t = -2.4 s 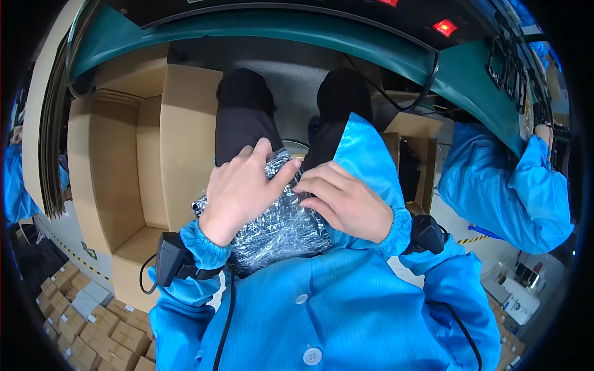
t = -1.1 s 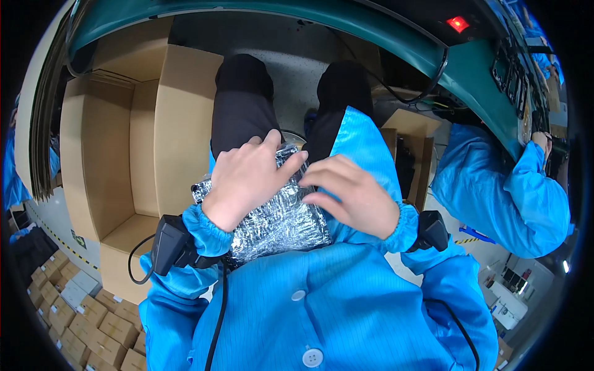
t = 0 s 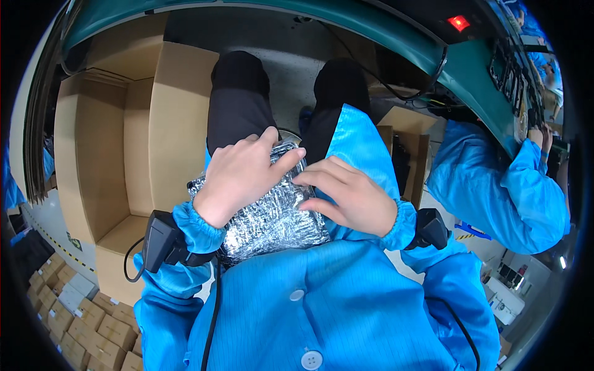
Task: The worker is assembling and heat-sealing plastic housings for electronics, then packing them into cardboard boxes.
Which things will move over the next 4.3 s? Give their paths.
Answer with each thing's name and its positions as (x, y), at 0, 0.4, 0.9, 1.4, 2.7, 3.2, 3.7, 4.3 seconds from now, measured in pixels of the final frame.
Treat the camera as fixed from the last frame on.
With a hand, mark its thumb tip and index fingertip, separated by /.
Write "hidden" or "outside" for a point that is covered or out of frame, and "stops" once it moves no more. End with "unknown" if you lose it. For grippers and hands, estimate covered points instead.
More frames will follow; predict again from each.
plastic-wrapped stack of black panels: (263, 204) (274, 209) (272, 207) (281, 177) (271, 180) (254, 174) (246, 162) (248, 173)
left hand: (299, 152)/(270, 148) (304, 158)/(284, 155) (303, 157)/(288, 151) (267, 125)/(269, 103) (238, 208)/(209, 127) (223, 169)/(199, 139) (252, 204)/(224, 207) (226, 220)/(225, 236)
right hand: (304, 207)/(303, 187) (327, 220)/(323, 211) (335, 219)/(311, 211) (393, 164)/(382, 109) (296, 191)/(273, 197) (248, 173)/(237, 178) (246, 174)/(231, 173) (266, 171)/(257, 172)

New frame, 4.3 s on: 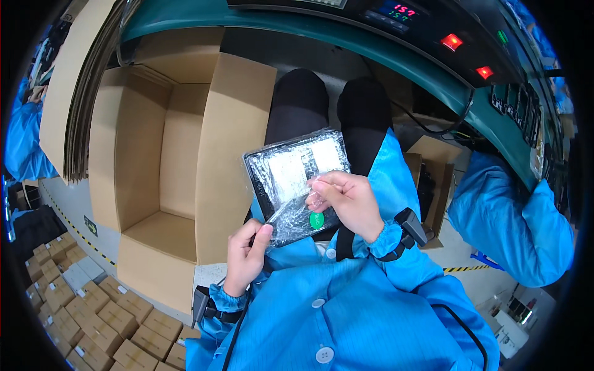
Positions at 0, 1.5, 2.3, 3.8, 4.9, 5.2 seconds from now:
plastic-wrapped stack of black panels: (297, 185) (294, 186) (302, 192) (309, 194) (316, 214) (312, 205)
left hand: (270, 226)/(266, 240) (247, 202)/(246, 223) (254, 168)/(251, 175) (290, 170)/(277, 150) (300, 241)/(282, 185) (303, 243)/(277, 169)
right hand: (315, 186)/(305, 186) (350, 166)/(339, 166) (384, 151)/(375, 154) (317, 158)/(324, 140) (336, 179)/(313, 181) (329, 157)/(312, 173)

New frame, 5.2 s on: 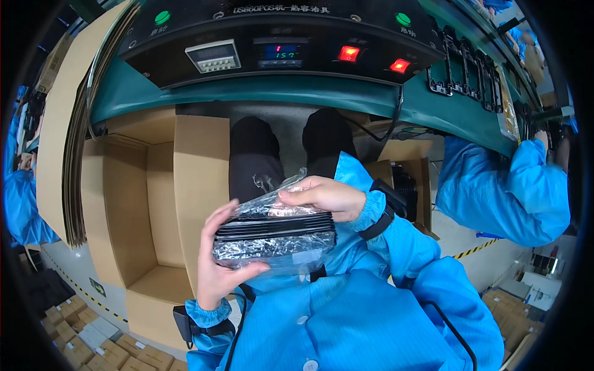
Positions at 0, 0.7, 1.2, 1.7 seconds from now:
plastic-wrapped stack of black panels: (274, 238) (281, 239) (239, 222) (237, 208)
left hand: (273, 273)/(234, 215) (283, 268)/(277, 213) (211, 215)/(204, 181) (201, 214)/(218, 201)
right hand: (280, 193)/(271, 210) (277, 213)/(278, 220) (308, 175)/(281, 185) (252, 263)/(234, 235)

